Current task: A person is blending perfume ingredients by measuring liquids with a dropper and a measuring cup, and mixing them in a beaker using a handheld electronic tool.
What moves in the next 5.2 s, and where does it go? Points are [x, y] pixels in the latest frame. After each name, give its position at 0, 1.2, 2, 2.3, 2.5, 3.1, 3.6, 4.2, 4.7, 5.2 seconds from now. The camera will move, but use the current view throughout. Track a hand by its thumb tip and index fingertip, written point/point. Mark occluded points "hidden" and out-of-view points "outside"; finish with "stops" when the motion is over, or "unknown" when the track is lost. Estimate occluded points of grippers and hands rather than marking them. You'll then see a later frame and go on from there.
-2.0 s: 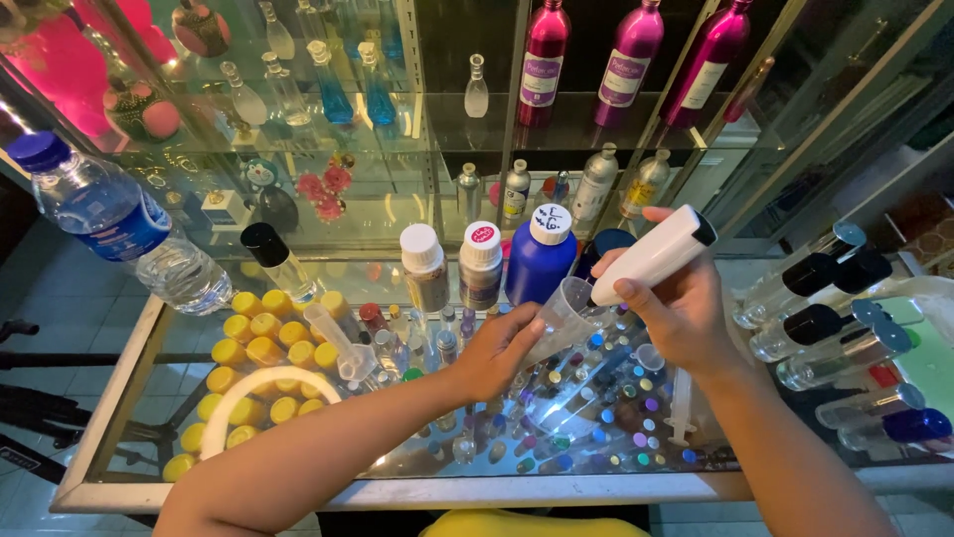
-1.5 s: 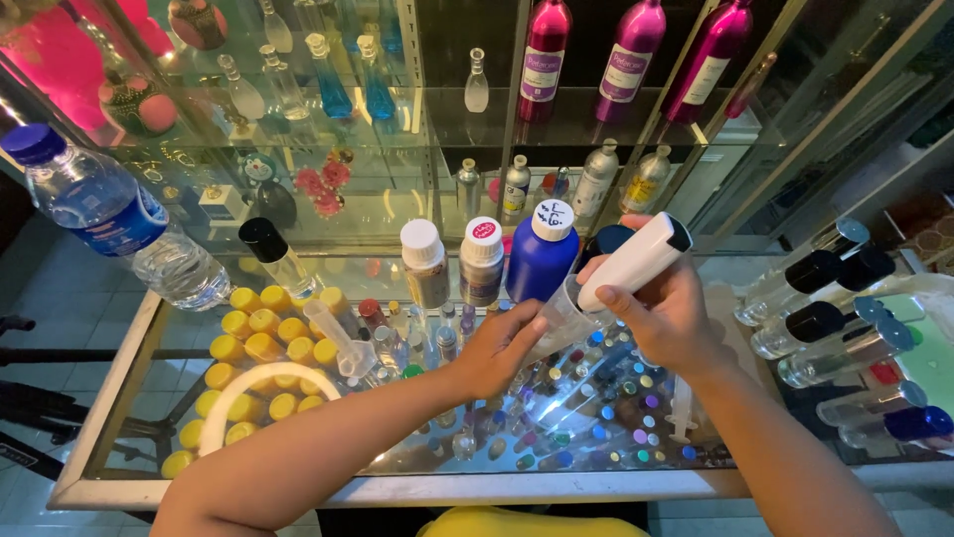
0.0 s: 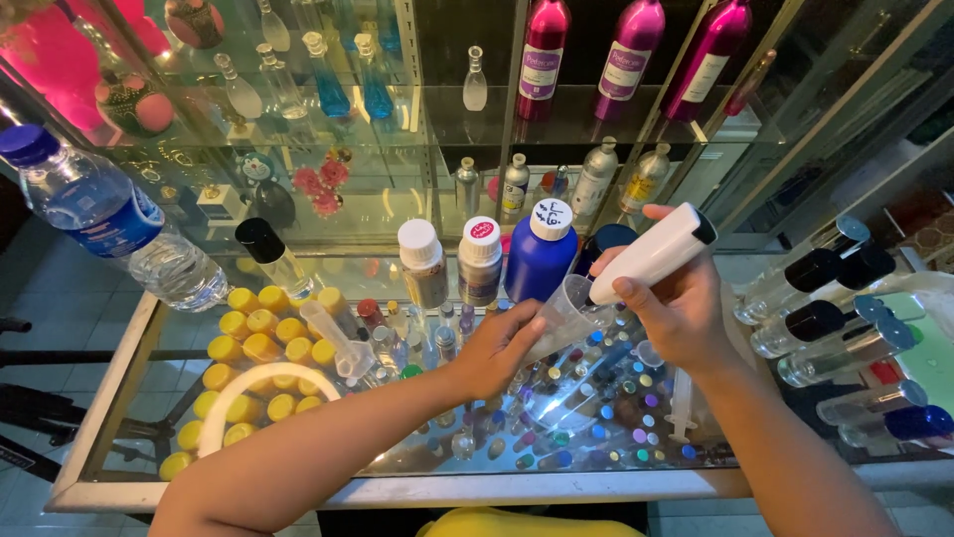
white handheld electric mixer: [651, 254] [670, 242] [644, 257] [636, 260] [647, 254] [684, 237] [668, 244] [649, 253] stops
right hand: [615, 285]/[642, 217] [636, 274]/[667, 205] [607, 283]/[637, 217] [600, 286]/[630, 220] [613, 280]/[644, 215] [656, 263]/[690, 197] [636, 269]/[670, 205] [617, 279]/[651, 213] [618, 279]/[650, 216] [625, 276]/[657, 213]

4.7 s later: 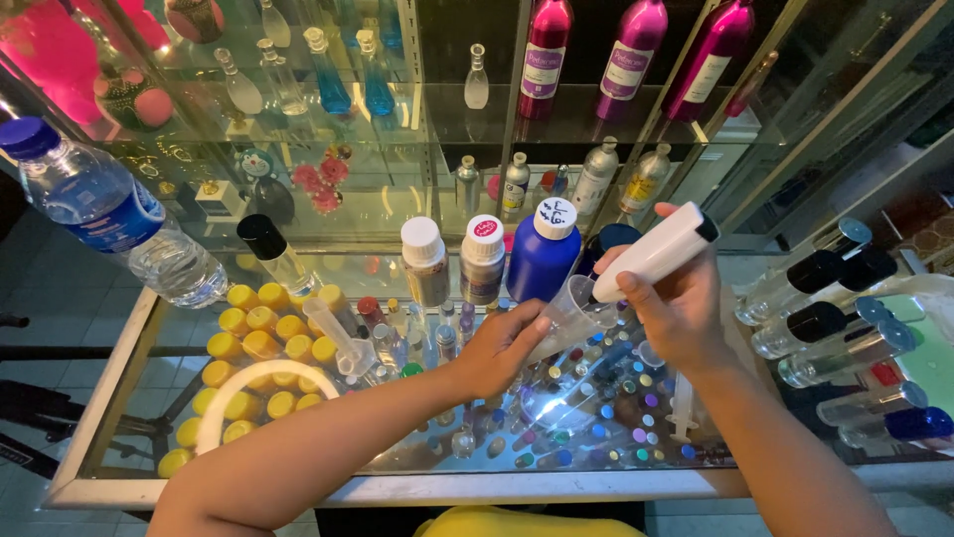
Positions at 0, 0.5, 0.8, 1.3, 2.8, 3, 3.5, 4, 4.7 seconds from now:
white handheld electric mixer: [654, 252] [660, 248] [666, 245] [667, 246] [662, 247] [678, 242] [669, 245] [661, 248] [637, 263]
right hand: [622, 278]/[655, 216] [629, 275]/[662, 213] [632, 270]/[666, 208] [634, 269]/[666, 209] [629, 274]/[665, 209] [647, 267]/[683, 205] [638, 273]/[670, 207] [631, 276]/[663, 214] [602, 285]/[632, 222]

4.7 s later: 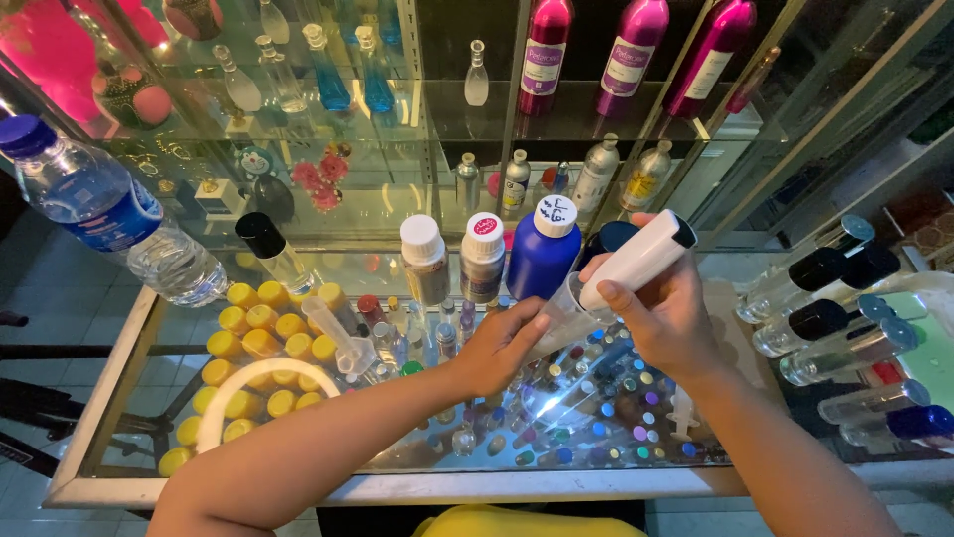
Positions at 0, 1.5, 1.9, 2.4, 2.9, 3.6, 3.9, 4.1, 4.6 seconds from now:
white handheld electric mixer: [637, 261] [672, 240] [666, 243] [673, 239] [669, 242] [757, 207] stops
left hand: [541, 315]/[557, 330] [537, 311]/[555, 326] [536, 313]/[553, 326] [536, 311]/[555, 327] [535, 305]/[553, 324] [569, 336]/[554, 317] stops
right hand: [602, 284]/[632, 220] [637, 264]/[673, 202] [630, 269]/[664, 206] [638, 261]/[673, 200] [632, 263]/[669, 204] [765, 203]/[757, 167] [774, 200]/[755, 172] [752, 199]/[750, 174] [771, 199]/[748, 175]

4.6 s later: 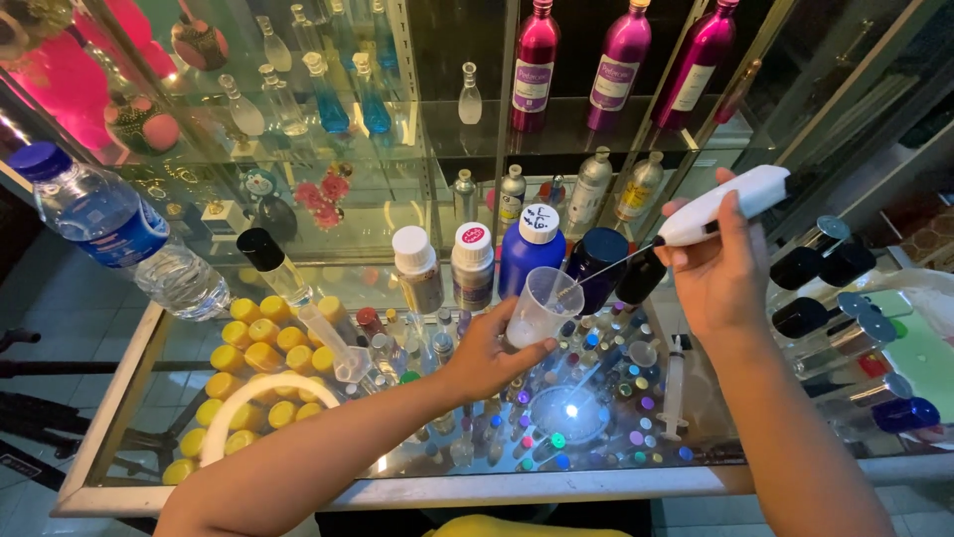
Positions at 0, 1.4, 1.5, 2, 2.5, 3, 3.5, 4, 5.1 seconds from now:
white handheld electric mixer: [723, 206] [859, 221] outside [793, 398] [753, 383] [727, 399] stops
clear plastic measuring cup: [543, 307] [543, 313] [542, 313] [541, 314] [434, 324] [385, 338] [399, 334] stops
clear glass perfume bottle: [827, 352] [827, 352] [827, 352] [827, 352] [827, 352] [827, 352] [809, 362] [667, 410] [515, 340]
silver spray cap with dip tube: [872, 330] [872, 330] [872, 330] [872, 330] [872, 330] [872, 330] [857, 334] [706, 376] [541, 318]
left hand: [555, 342]/[543, 318] [557, 348]/[546, 325] [551, 348]/[547, 317] [551, 351]/[548, 309] [460, 361]/[444, 330] [423, 360]/[409, 337] [431, 405]/[382, 339] [526, 494]/[523, 449] [548, 358]/[532, 325]
right hand: [736, 199]/[718, 178] [872, 215]/[834, 173] outside/[943, 239] [737, 397]/[799, 388] [703, 393]/[741, 381] [823, 339]/[919, 317] [804, 352]/[908, 313] [677, 417]/[700, 339] [545, 320]/[531, 298]

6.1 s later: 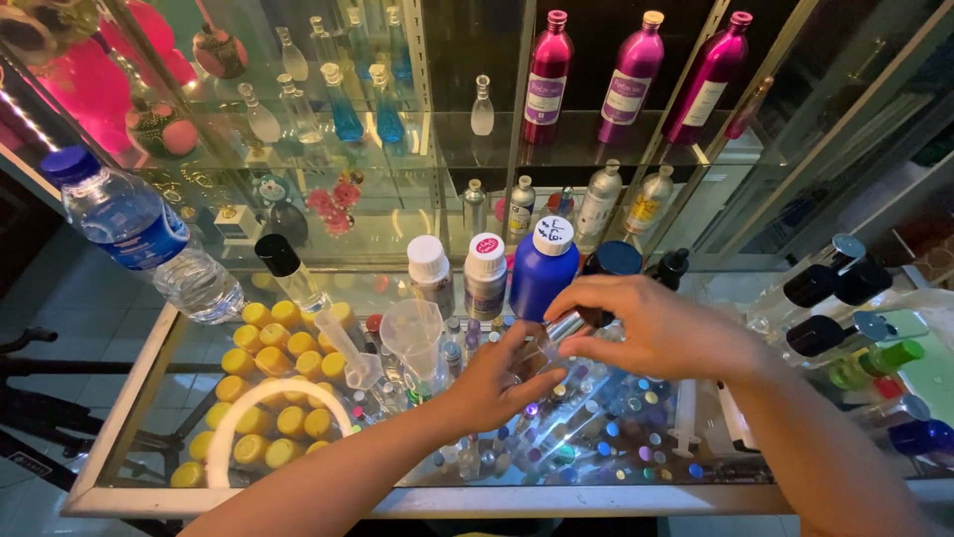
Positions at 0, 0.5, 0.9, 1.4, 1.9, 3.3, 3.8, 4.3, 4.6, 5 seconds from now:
clear plastic measuring cup: [414, 339] [414, 339] [414, 339] [414, 339] [414, 339] [415, 336] [423, 281] [718, 247] [680, 257] [664, 259]
silver spray cap with dip tube: [565, 330] [668, 289] [601, 342] [582, 360] [589, 363] stops
small clear plastic funnel: [652, 368] [652, 368] [652, 368] [652, 368] [652, 368] hidden hidden [522, 300] [528, 309] [536, 319]
left hand: [562, 376]/[550, 345] [558, 369]/[551, 332] [560, 371]/[545, 337] [564, 374]/[549, 338] [569, 383]/[552, 323] [533, 379]/[543, 348] [548, 379]/[534, 340] [528, 333]/[523, 292] [542, 329]/[536, 295] [550, 337]/[544, 304]
right hand: [559, 347]/[541, 322] [657, 325]/[648, 277] [594, 357]/[584, 313] [577, 382]/[572, 342] [657, 364]/[661, 331] [383, 367]/[409, 282] [391, 316]/[406, 179] [784, 238]/[699, 164] [634, 289]/[668, 212] [631, 289]/[654, 210]

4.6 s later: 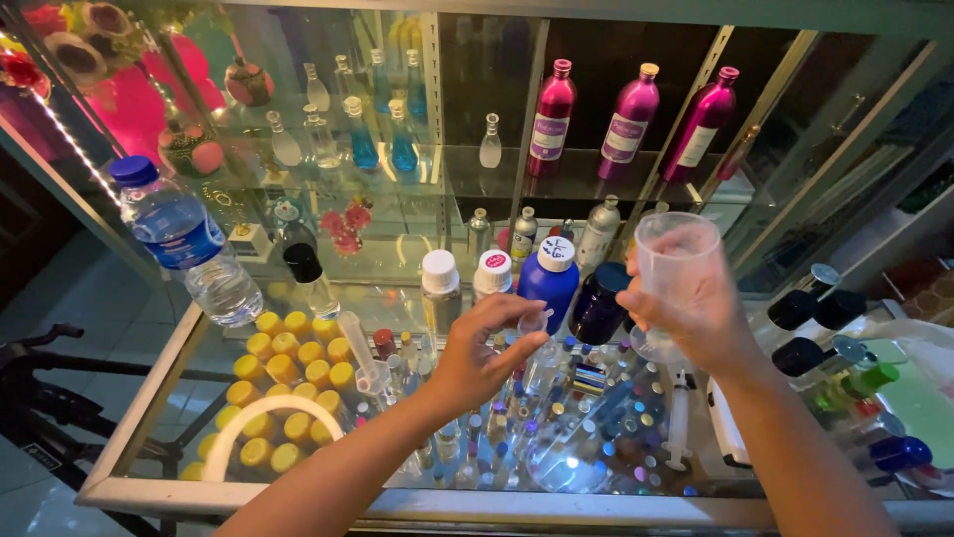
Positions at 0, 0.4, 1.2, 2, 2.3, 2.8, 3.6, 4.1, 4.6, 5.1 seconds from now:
clear plastic measuring cup: [674, 276] [659, 277] [628, 283] [612, 295] stops
small clear plastic funnel: [532, 324] [539, 333] [549, 342] stops
left hand: [547, 335]/[543, 305] [554, 344]/[550, 313] [558, 353]/[548, 319] stops
right hand: [631, 301]/[663, 233] [629, 301]/[650, 232] [599, 309]/[611, 260] [599, 310]/[596, 259] [591, 306]/[594, 263] stops

